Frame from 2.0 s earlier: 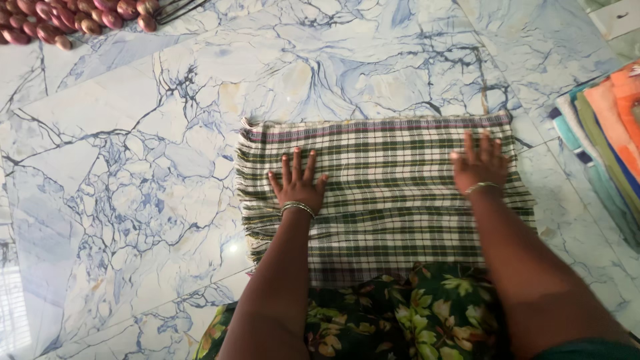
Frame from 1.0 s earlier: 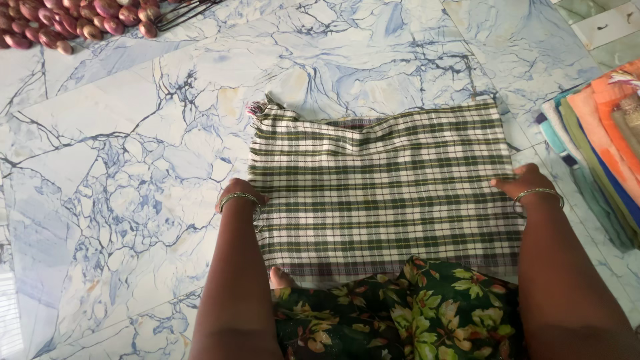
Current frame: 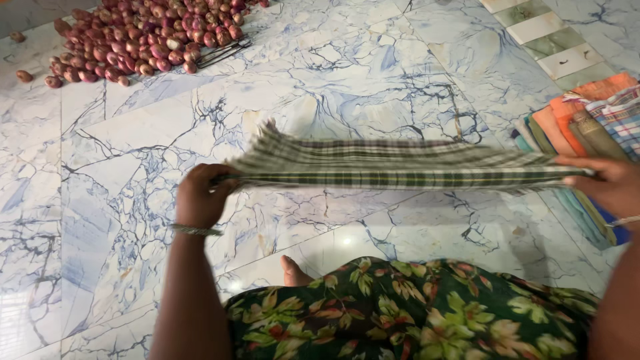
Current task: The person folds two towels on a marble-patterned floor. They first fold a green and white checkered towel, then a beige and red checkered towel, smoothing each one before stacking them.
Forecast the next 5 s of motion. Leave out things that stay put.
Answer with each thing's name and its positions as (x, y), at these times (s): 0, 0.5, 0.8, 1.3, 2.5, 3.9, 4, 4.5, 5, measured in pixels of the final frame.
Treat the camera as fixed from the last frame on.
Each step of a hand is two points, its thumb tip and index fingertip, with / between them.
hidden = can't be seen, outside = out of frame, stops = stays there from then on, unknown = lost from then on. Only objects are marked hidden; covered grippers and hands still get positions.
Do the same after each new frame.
green and white checkered towel: (395, 170) (398, 115) (400, 85) (384, 158) (378, 165) stops
left hand: (235, 181)/(232, 169) (200, 75)/(186, 54) (239, 131)/(228, 136) (270, 211)/(271, 207) (350, 229)/(335, 180) (373, 206)/(363, 171) (374, 210)/(364, 180) (282, 182)/(267, 167) (364, 205)/(360, 178)
right hand: (559, 179)/(555, 165) (623, 63)/(619, 58) (565, 129)/(557, 122) (495, 218)/(490, 207) (439, 183)/(449, 165) (410, 192)/(421, 172) stops

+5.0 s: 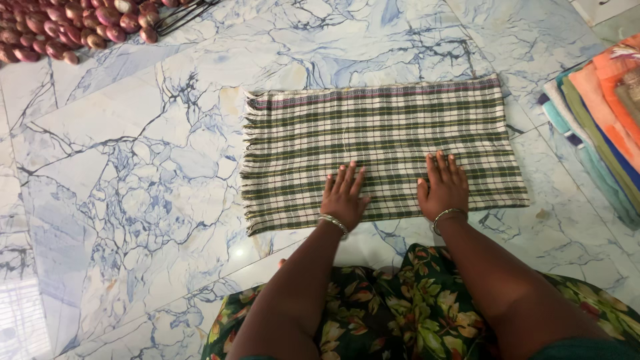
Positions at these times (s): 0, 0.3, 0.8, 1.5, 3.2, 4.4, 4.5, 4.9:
green and white checkered towel: (382, 153) (382, 153) (382, 153) (385, 173) (369, 159) stops
left hand: (369, 196)/(362, 166) (319, 183)/(310, 159) (261, 181)/(261, 164) (262, 177)/(261, 175) (335, 186)/(320, 153) (344, 208)/(318, 158) (343, 207)/(318, 159) (315, 184)/(302, 156)
right hand: (422, 180)/(431, 155) (421, 181)/(430, 156) (447, 159)/(447, 145) (500, 160)/(505, 155) (345, 168)/(345, 142) (405, 155)/(413, 127) (349, 182)/(350, 152) (402, 159)/(408, 135)

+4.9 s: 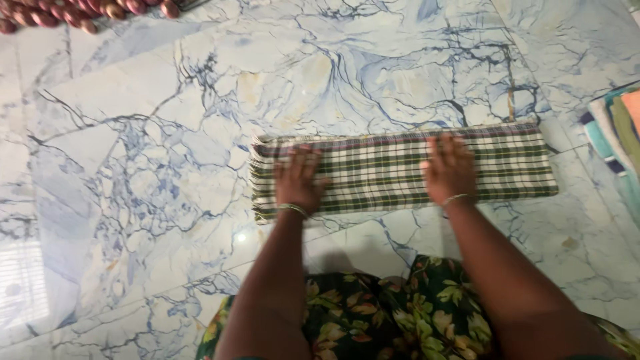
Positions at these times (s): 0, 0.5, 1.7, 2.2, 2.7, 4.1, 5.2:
left hand: (328, 179)/(317, 149) (323, 164)/(313, 137) (372, 170)/(358, 136) (314, 163)/(295, 138) (310, 157)/(290, 124) (353, 208)/(322, 155) (348, 202)/(319, 152)
right hand: (422, 162)/(431, 136) (442, 161)/(450, 137) (446, 161)/(453, 136) (448, 162)/(453, 138) (447, 162)/(451, 138) (382, 185)/(385, 159) (370, 205)/(368, 176)

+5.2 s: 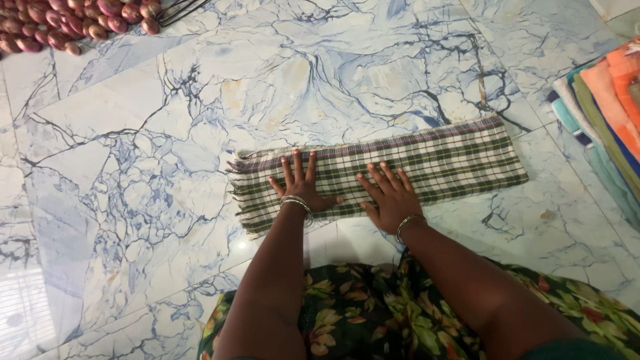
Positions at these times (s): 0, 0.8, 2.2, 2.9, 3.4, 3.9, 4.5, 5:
green and white checkered towel: (374, 162) (420, 187) (409, 175) (416, 172) (421, 171) (421, 171) (433, 169) (385, 187)
left hand: (341, 203)/(311, 156) (355, 181)/(359, 163) (377, 222)/(354, 161) (375, 222)/(353, 162) (371, 220)/(353, 166) (375, 224)/(353, 162) (366, 194)/(335, 152) (269, 193)/(240, 157)
right hand: (363, 205)/(360, 177) (399, 160)/(386, 158) (413, 155)/(428, 145) (431, 135)/(437, 116) (351, 185)/(351, 159) (431, 147)/(447, 126) (384, 164)/(385, 158) (414, 172)/(415, 158)

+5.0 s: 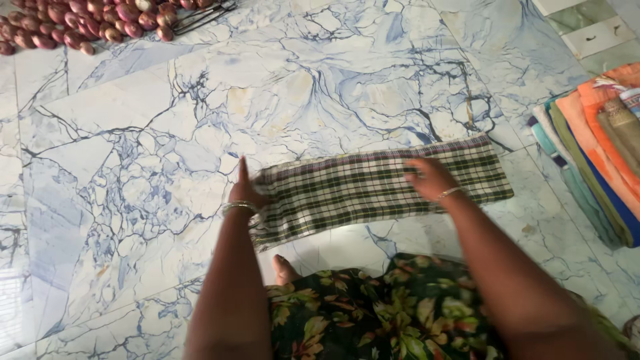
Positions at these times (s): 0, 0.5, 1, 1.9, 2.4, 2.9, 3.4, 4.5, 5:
green and white checkered towel: (378, 190) (374, 189) (377, 188) (381, 196) (375, 196) (373, 155) (399, 140) (380, 165) (374, 173)
left hand: (266, 194)/(239, 160) (279, 187)/(274, 156) (268, 172)/(264, 168) (261, 194)/(253, 192) (251, 187)/(247, 180) (221, 183)/(221, 168) (234, 155)/(237, 148) (259, 207)/(260, 205) (297, 181)/(294, 169)
right hand: (405, 176)/(406, 163) (470, 157)/(487, 141) (474, 157)/(488, 147) (509, 158)/(506, 156) (476, 168)/(483, 152) (525, 157)/(529, 145) (552, 137)/(565, 128) (488, 190)/(488, 184) (438, 165)/(433, 158)

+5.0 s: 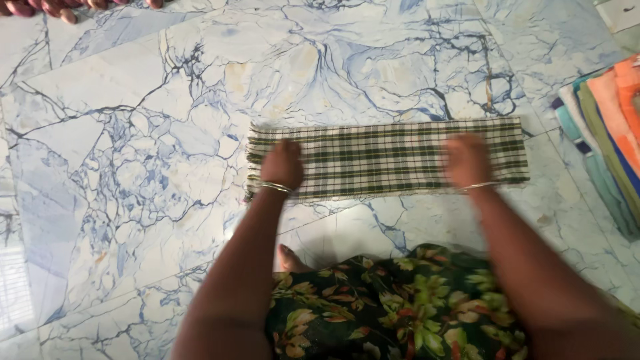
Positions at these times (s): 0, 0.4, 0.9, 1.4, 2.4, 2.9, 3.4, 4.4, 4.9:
green and white checkered towel: (386, 158) (386, 158) (386, 158) (388, 164) (427, 158) (433, 153) (431, 156) (367, 163) (381, 152)
left hand: (300, 168)/(297, 156) (325, 204)/(303, 150) (313, 192)/(292, 149) (275, 185)/(262, 175) (346, 183)/(324, 152) (348, 187)/(323, 152) (348, 185)/(323, 151) (340, 186)/(325, 155) (345, 183)/(325, 152)
right hand: (448, 154)/(443, 146) (324, 175)/(322, 150) (468, 154)/(484, 131) (336, 219)/(329, 194) (410, 162)/(407, 160) (399, 155)/(402, 125) (458, 146)/(475, 130) (390, 148)/(390, 132) (357, 166)/(362, 146)

